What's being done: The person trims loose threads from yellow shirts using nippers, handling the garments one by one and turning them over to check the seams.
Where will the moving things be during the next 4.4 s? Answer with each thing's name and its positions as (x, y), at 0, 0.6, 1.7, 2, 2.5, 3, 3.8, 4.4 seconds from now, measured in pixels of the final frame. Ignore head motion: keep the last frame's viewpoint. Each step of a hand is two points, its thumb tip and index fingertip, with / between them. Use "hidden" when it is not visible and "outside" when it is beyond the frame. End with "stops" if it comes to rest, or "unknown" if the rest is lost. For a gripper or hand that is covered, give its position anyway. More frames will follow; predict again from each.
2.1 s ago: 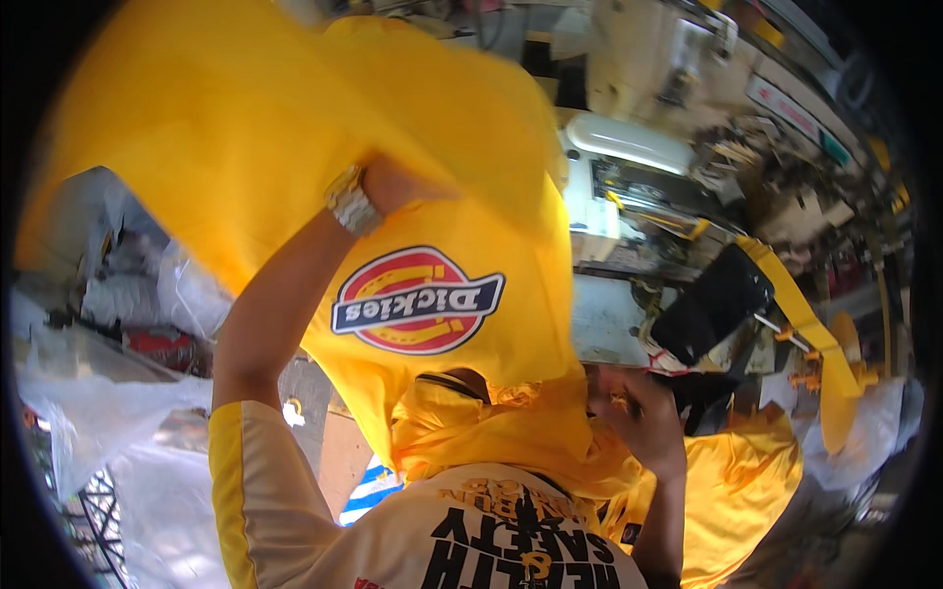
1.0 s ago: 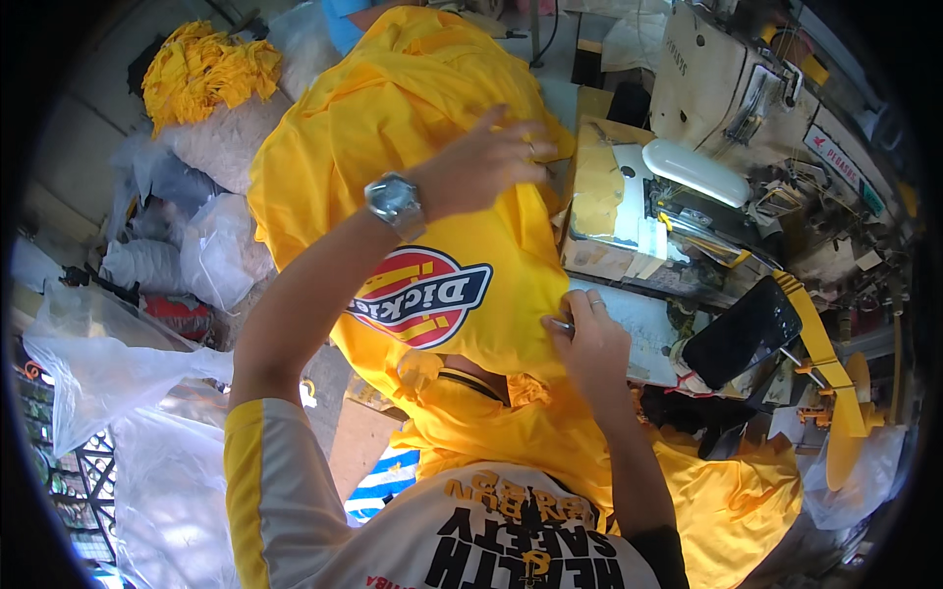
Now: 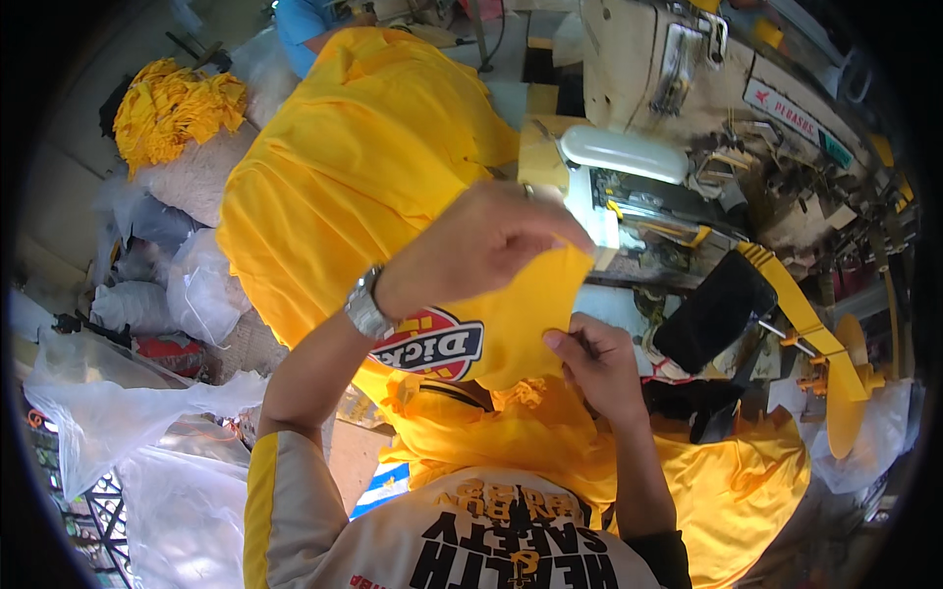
yellow shirt with Dickies logo: (501, 324) (529, 304) (522, 280) (518, 278) (528, 253) (544, 249) (539, 287) (521, 297)
small metal thread nippers: (586, 346) (629, 342) (636, 312) (641, 306) (634, 301) (628, 302) (633, 295) (637, 301)
left hand: (564, 253)/(582, 248) (602, 224)/(598, 213) (470, 356)/(462, 336) (425, 303)/(426, 294) (423, 182)/(430, 166) (453, 82)/(461, 68) (533, 261)/(523, 252) (436, 318)/(426, 283)
right hand: (553, 331)/(554, 338) (600, 325)/(596, 340) (600, 289)/(597, 306) (605, 286)/(602, 295) (599, 283)/(598, 283) (591, 287)/(596, 295) (600, 286)/(605, 287) (600, 290)/(605, 298)

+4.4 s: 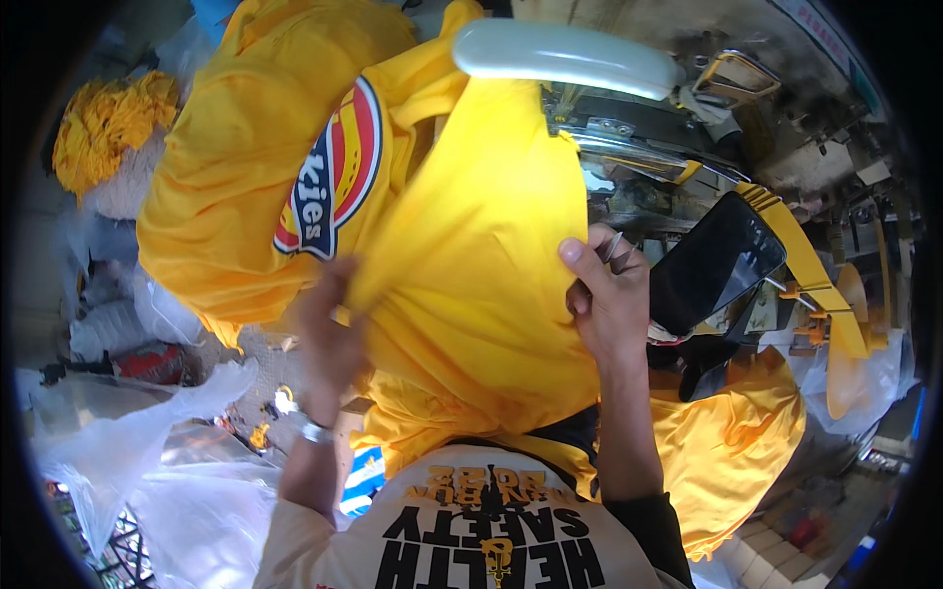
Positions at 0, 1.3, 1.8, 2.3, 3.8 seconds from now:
yellow shirt with Dickies logo: (464, 258) (417, 220) (416, 233) (421, 216) (424, 259)
small metal thread nippers: (611, 253) (610, 263) (620, 281) (608, 270) (547, 295)
left hand: (371, 292)/(353, 254) (259, 17)/outside (244, 213)/(222, 190) (531, 301)/(534, 282) (528, 152)/(536, 121)
right hand: (563, 241)/(571, 250) (569, 244)/(572, 251) (565, 261)/(567, 262) (558, 277)/(579, 247) (526, 294)/(533, 246)

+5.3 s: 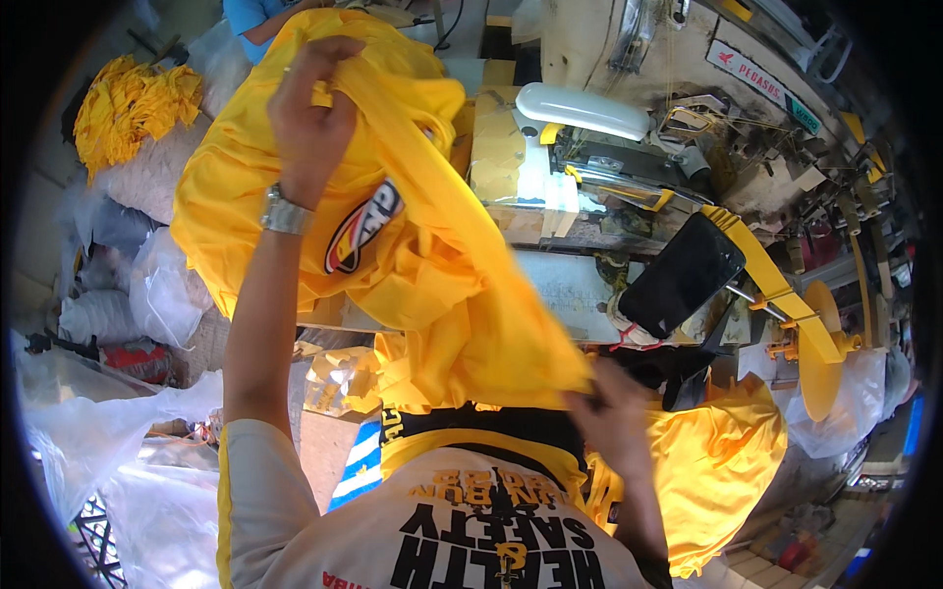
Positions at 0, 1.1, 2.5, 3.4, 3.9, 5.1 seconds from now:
yellow shirt with Dickies logo: (442, 265) (677, 95) hidden hidden hidden hidden
yellow sleeveless shirt: hidden (486, 426) (420, 292) (432, 224) (487, 233) (468, 234)
small metal thread nippers: hidden hidden (539, 274) (611, 305) (607, 287) (605, 265)
left hand: (364, 91)/(368, 62) (416, 448)/(407, 421) (496, 225)/(493, 216) (558, 222)/(567, 188) (468, 283)/(459, 238) (300, 185)/(292, 162)
right hand: (575, 400)/(584, 364) (368, 145)/(356, 107) (493, 285)/(504, 261) (576, 291)/(573, 309) (572, 267)/(566, 288) (563, 256)/(563, 263)

